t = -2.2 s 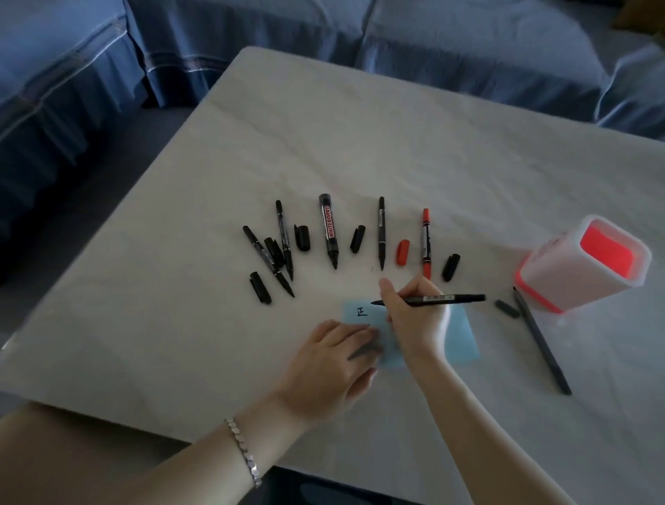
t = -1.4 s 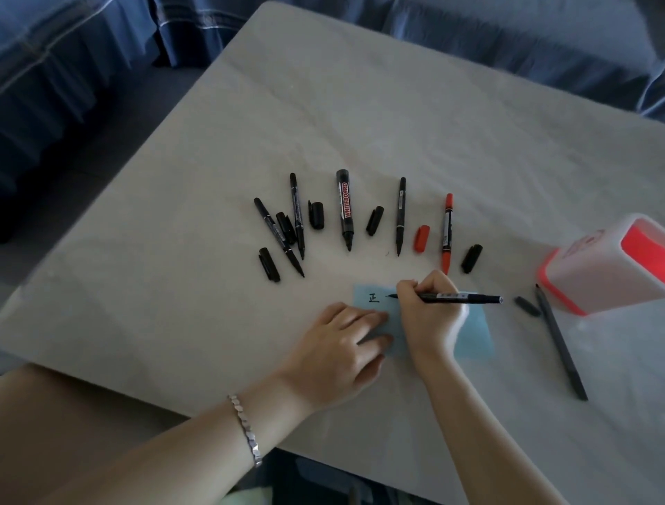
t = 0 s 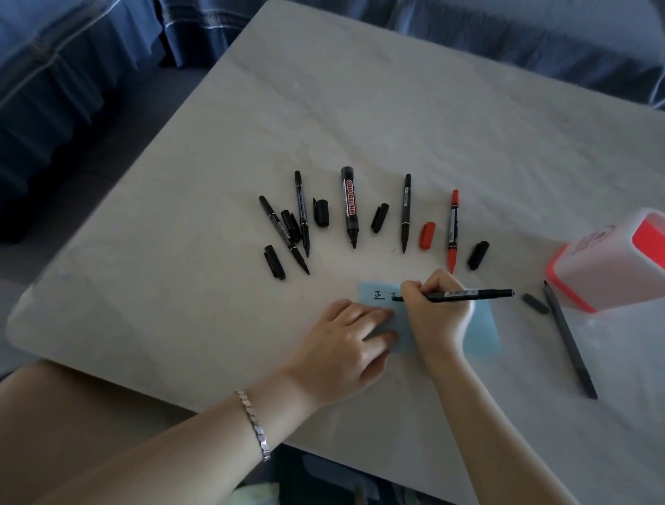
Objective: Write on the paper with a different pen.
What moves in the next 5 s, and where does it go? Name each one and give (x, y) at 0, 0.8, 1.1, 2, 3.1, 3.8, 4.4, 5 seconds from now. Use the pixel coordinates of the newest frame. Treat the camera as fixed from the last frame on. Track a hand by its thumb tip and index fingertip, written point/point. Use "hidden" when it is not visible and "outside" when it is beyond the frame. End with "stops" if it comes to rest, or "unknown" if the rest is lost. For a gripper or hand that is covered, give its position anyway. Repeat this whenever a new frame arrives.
black twin-tip marker with gold lettering: (455, 296) (572, 326) (586, 288) hidden (500, 257) stops
red twin-tip marker: (454, 230) (454, 230) (454, 230) (458, 227) (472, 298) (453, 301) stops
left hand: (387, 346)/(393, 336) (383, 345)/(386, 337) (380, 343)/(386, 335) (378, 342)/(388, 334) (391, 376)/(399, 355) (390, 370)/(398, 354) stops
right hand: (410, 286)/(426, 303) (502, 280)/(521, 290) (577, 278)/(575, 248) (453, 235)/(465, 248) (414, 267)/(425, 293) (410, 278)/(416, 300) (410, 283)/(422, 305) (405, 285)/(416, 304)

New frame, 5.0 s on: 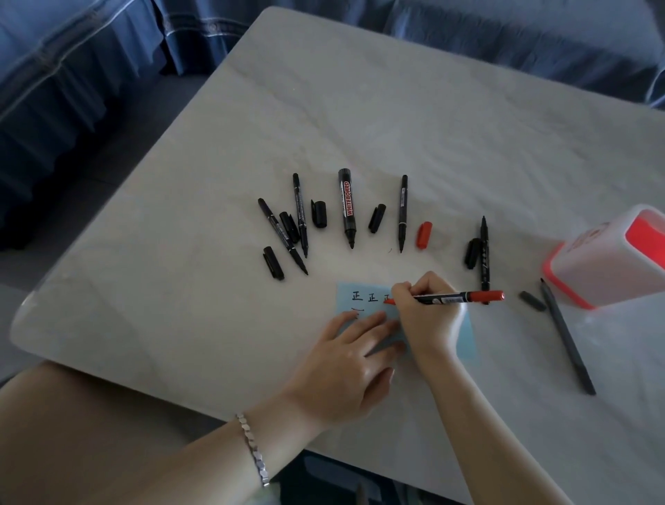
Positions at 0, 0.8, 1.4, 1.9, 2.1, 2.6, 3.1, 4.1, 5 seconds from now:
red twin-tip marker: (445, 299) (536, 270) (458, 247) (456, 253) stops
slim black twin-tip marker: (403, 213) (403, 213) (403, 213) (408, 213) (447, 219) (504, 296) (465, 308) (468, 314) (468, 315)
right hand: (403, 284)/(413, 303) (490, 248)/(492, 228) (440, 220)/(436, 213) (410, 208)/(417, 199) (451, 219)/(453, 203) (475, 273)/(474, 273) (415, 278)/(426, 304) (428, 290)/(436, 315) (427, 294)/(438, 318)

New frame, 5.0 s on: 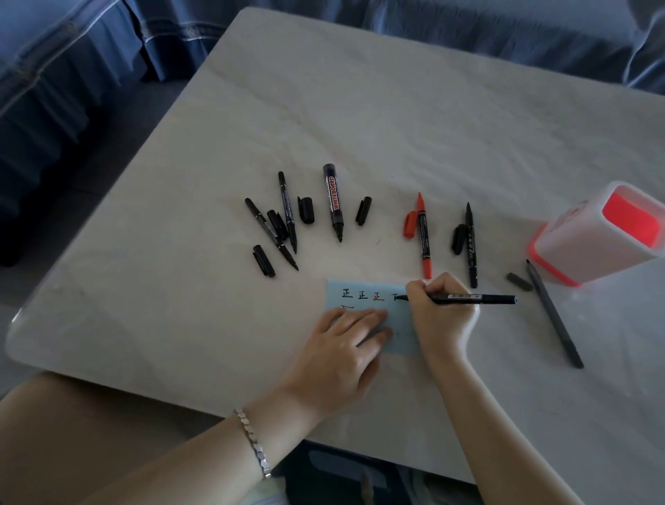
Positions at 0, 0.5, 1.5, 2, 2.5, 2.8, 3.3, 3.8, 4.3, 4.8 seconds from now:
slim black twin-tip marker: (456, 299) (450, 299) (412, 205) (363, 227) (366, 220) stops
thick black whiteboard marker: (335, 202) (335, 202) (335, 202) (335, 202) (372, 168) (514, 252) (505, 310) (448, 287) (439, 291) (440, 292)
light blue paper: (395, 318) (395, 318) (395, 318) (395, 318) (395, 318) (395, 318) (381, 322) (367, 319) (364, 315) (364, 315)
left hand: (378, 350)/(386, 333) (377, 350)/(386, 333) (378, 356)/(387, 342) (377, 357)/(386, 341) (374, 356)/(383, 338) (372, 352)/(386, 327) (401, 387)/(409, 358) (394, 378)/(402, 357) (390, 373)/(396, 356) (389, 374)/(396, 355)
right hand: (415, 281)/(426, 303) (407, 285)/(417, 304) (394, 197)/(411, 215) (354, 192)/(356, 193) (352, 184)/(362, 196) (467, 241)/(469, 240) (453, 286)/(457, 276) (405, 261)/(416, 280) (399, 273)/(412, 295) (401, 277)/(415, 298)

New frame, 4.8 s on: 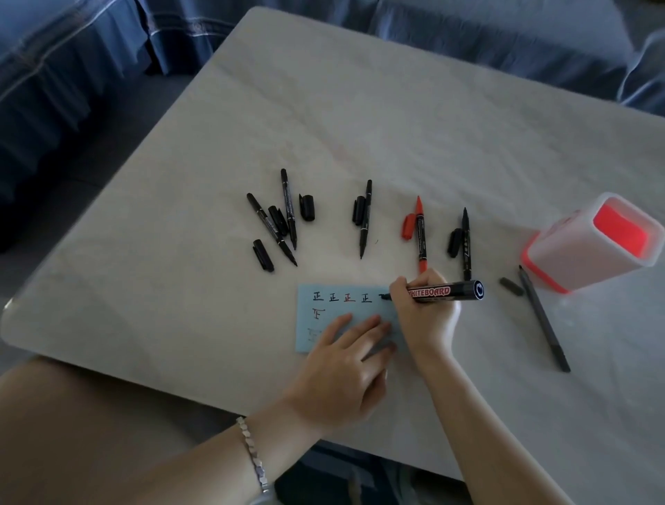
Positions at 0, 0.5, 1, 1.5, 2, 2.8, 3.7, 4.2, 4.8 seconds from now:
thick black whiteboard marker: (435, 293) (436, 293) (439, 294) (477, 264) (357, 208) (334, 198) stops
black twin-tip marker with white lettering: (289, 208) (289, 208) (289, 208) (289, 208) (289, 208) (286, 208) (467, 286) (441, 296) (441, 294)
left hand: (382, 371)/(390, 354) (383, 371)/(390, 355) (382, 371)/(390, 355) (379, 370)/(389, 350) (348, 354)/(373, 346) (353, 354)/(375, 349) (355, 362)/(372, 350) (354, 364)/(372, 349) (351, 359)/(366, 350)
right hand: (398, 277)/(411, 297) (400, 276)/(412, 298) (405, 280)/(416, 301) (437, 252)/(436, 279) (345, 199)/(362, 219) (299, 217)/(308, 224) (412, 263)/(416, 264) (399, 275)/(408, 297) (403, 276)/(410, 296)

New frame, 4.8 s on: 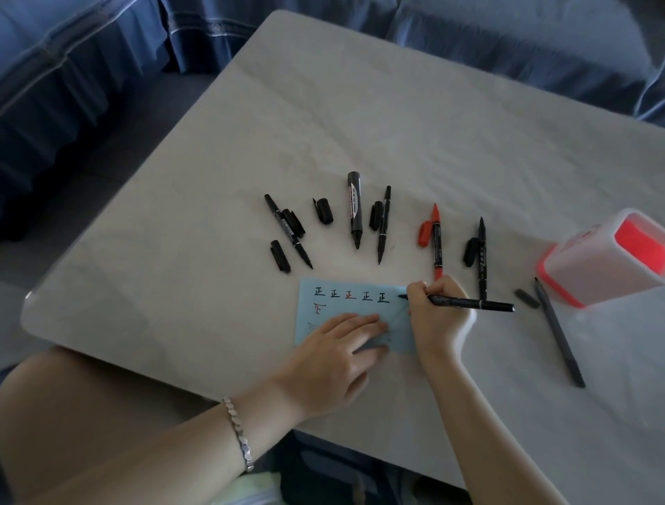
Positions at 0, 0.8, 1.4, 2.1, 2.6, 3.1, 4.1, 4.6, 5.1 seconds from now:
black twin-tip marker with white lettering: (457, 302) (459, 304) (456, 302) (481, 234) (320, 206) (317, 222) stops
black twin-tip marker with silver bands: (289, 231) (289, 231) (289, 231) (289, 231) (289, 231) (288, 231) (498, 305) (469, 306) (468, 304)
left hand: (365, 363)/(379, 355) (365, 365)/(380, 354) (367, 364)/(381, 354) (369, 367)/(382, 354) (367, 369)/(384, 359) (366, 369)/(384, 359) (399, 369)/(419, 334) (410, 374)/(421, 348) (411, 372)/(421, 348)
right hand: (418, 283)/(426, 303) (419, 287)/(431, 306) (413, 288)/(426, 306) (450, 217)/(448, 267) (310, 210)/(322, 217) (290, 226)/(308, 231) (449, 280)/(450, 283) (436, 285)/(443, 309) (434, 285)/(443, 307)

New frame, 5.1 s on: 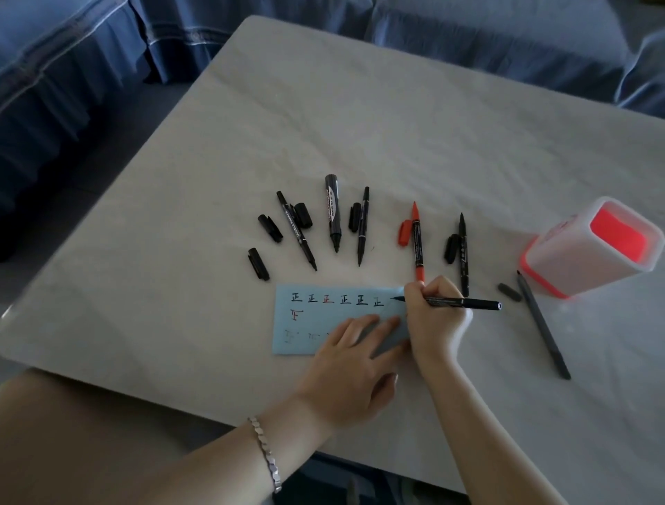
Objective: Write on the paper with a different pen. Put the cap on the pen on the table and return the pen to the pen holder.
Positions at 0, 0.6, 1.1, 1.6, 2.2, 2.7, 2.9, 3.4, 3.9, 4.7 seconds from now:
black twin-tip marker with silver bands: (448, 302) (449, 303) (446, 302) (463, 307) (472, 314) (546, 318) (565, 320) (550, 333) (554, 356) (601, 275)
black pen cap: (258, 264) (258, 264) (258, 264) (258, 264) (251, 257) (367, 272) (421, 294) (439, 315) (449, 345) (570, 330)
left hand: (394, 373)/(404, 348) (394, 372)/(405, 345) (396, 371)/(406, 345) (396, 372)/(403, 349) (263, 256)/(239, 261) (370, 287)/(382, 270) (423, 304)/(443, 291) (451, 325)/(481, 322) (493, 341)/(497, 382) (477, 302)/(481, 281)
right hand: (415, 284)/(423, 306) (413, 287)/(425, 307) (410, 290)/(421, 308) (429, 280)/(433, 303) (418, 280)/(430, 299) (534, 280)/(507, 302) (550, 278)/(527, 311) (531, 290)/(520, 336) (523, 311)/(502, 364) (589, 266)/(573, 287)

